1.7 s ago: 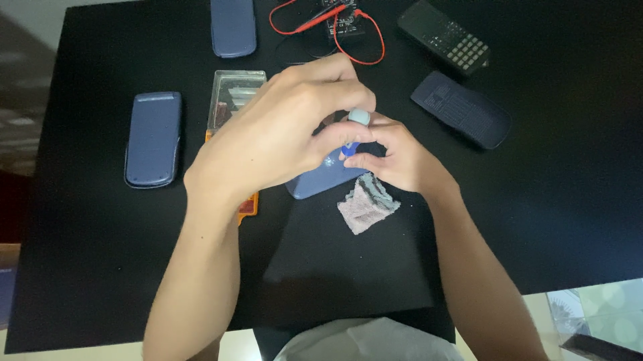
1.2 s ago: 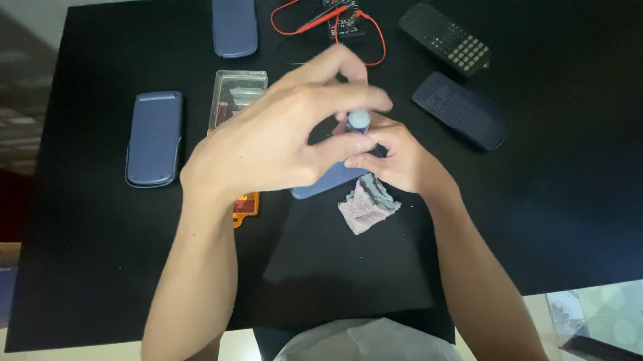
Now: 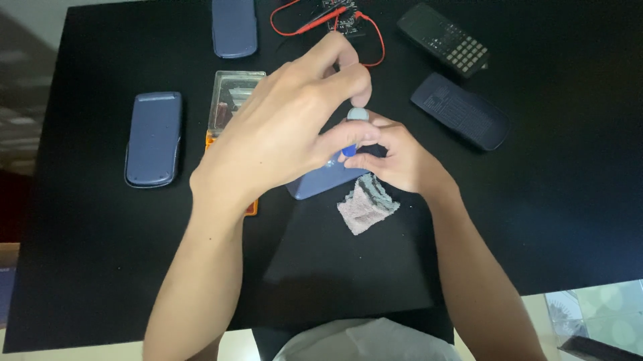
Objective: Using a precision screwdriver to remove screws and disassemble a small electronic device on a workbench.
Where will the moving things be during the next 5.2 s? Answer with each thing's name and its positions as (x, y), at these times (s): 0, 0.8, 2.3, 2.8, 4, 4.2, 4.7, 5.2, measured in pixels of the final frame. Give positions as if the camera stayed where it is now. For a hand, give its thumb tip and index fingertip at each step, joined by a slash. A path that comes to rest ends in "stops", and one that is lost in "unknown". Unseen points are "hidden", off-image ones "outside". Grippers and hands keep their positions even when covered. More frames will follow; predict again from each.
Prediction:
blue and gray screwdriver: (351, 146) (350, 149) (351, 151) (345, 149) (351, 136) (359, 130) (349, 142) (347, 144)
left hand: (366, 118)/(351, 109) (363, 126)/(350, 117) (373, 134)/(372, 119) (357, 124)/(362, 132) (348, 92)/(338, 95) (385, 134)/(364, 114) (370, 119)/(346, 122) (375, 119)/(350, 120)

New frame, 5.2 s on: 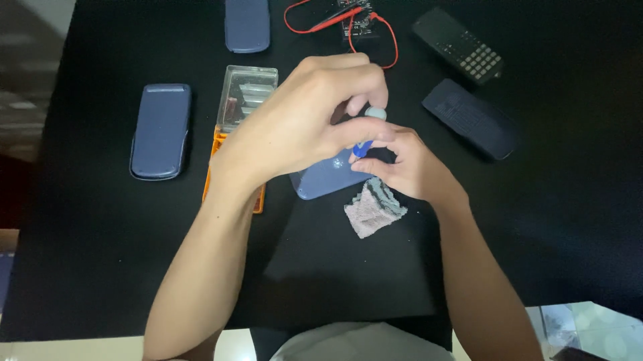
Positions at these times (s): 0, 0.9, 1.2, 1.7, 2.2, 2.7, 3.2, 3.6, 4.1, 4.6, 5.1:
left hand: (393, 122)/(368, 122) (389, 124)/(369, 124) (381, 135)/(379, 135) (390, 141)/(387, 123) (375, 129)/(372, 130) (349, 126)/(380, 139) (376, 119)/(356, 127) (371, 128)/(376, 142) (368, 137)/(386, 148) (387, 128)/(355, 133) (386, 130)/(371, 138)
right hand: (351, 166)/(348, 154) (351, 168)/(346, 147) (353, 170)/(352, 151) (355, 166)/(348, 158) (353, 168)/(351, 165) (354, 172)/(348, 159) (352, 166)/(340, 142) (352, 169)/(350, 157) stops

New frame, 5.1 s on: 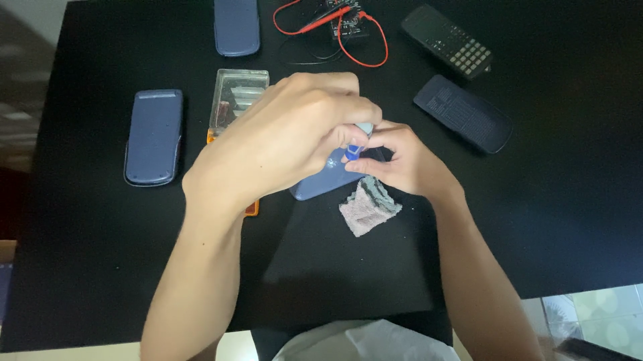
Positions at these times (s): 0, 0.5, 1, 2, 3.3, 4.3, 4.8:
left hand: (373, 129)/(359, 137) (332, 125)/(376, 140) (381, 126)/(337, 129) (334, 128)/(355, 144) (352, 139)/(360, 150) (325, 128)/(342, 141) (329, 139)/(359, 153)

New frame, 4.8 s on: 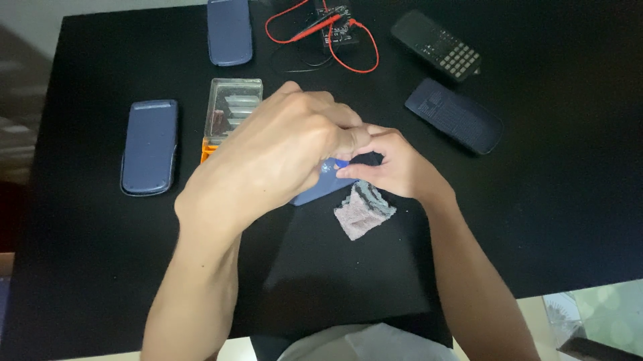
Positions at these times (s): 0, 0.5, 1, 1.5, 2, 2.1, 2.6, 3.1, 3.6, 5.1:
left hand: (321, 143)/(350, 156) (351, 124)/(322, 141) (340, 138)/(348, 143) (337, 135)/(344, 146) (349, 133)/(336, 136) (338, 135)/(332, 138) (320, 135)/(323, 149) (328, 134)/(323, 150) (329, 132)/(342, 151) (327, 130)/(321, 139)

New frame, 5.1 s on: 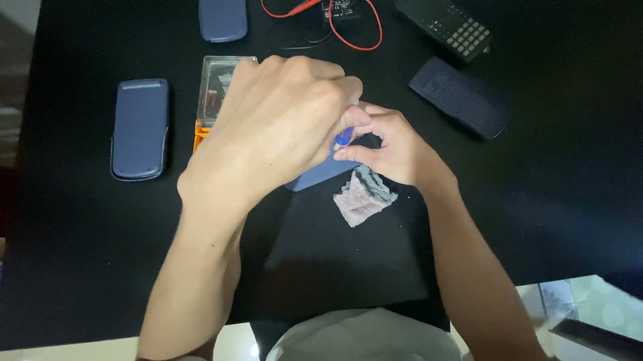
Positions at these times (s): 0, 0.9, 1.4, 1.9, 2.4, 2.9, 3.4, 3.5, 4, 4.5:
left hand: (326, 110)/(320, 121) (340, 137)/(373, 116) (330, 115)/(329, 130) (333, 122)/(348, 128) (351, 134)/(348, 121) (380, 106)/(339, 111) (337, 126)/(341, 119) (323, 114)/(322, 128) (325, 127)/(335, 133) (319, 170)/(309, 144)
right hand: (334, 156)/(334, 144) (336, 160)/(340, 147) (342, 152)/(344, 161) (340, 156)/(344, 148) (336, 158)/(334, 146) (347, 149)/(348, 154) (338, 155)/(341, 152) (334, 158)/(334, 149) (336, 160)/(343, 152) (346, 119)/(347, 125)

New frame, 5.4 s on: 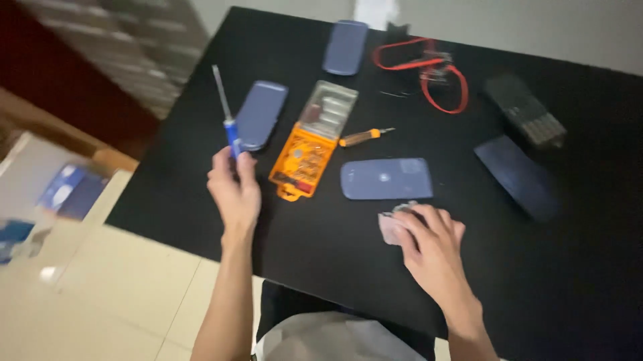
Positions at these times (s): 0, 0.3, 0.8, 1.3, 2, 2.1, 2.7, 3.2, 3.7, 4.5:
blue and gray screwdriver: (230, 126) (220, 121) (211, 96) (220, 103) (227, 107) (226, 108) (231, 110) (254, 104) (365, 114) (374, 140)
tiny screw: hidden hidden hidden hidden hidden hidden (455, 192) (440, 179) (422, 163) (411, 167)
left hand: (242, 156)/(240, 149) (234, 146)/(236, 144) (215, 121)/(215, 119) (213, 130)/(208, 123) (219, 129)/(213, 123) (217, 131)/(213, 125) (222, 132)/(217, 125) (245, 122)/(238, 118) (337, 88)/(344, 98) (359, 128)/(358, 124)
right hand: (402, 232)/(394, 219) (398, 232)/(396, 214) (401, 233)/(409, 215) (429, 214)/(439, 197) (457, 196)/(456, 191) (461, 195)/(458, 186) (460, 195)/(456, 194) (472, 162)/(478, 163) (423, 167)/(437, 144) (414, 169)/(427, 139)

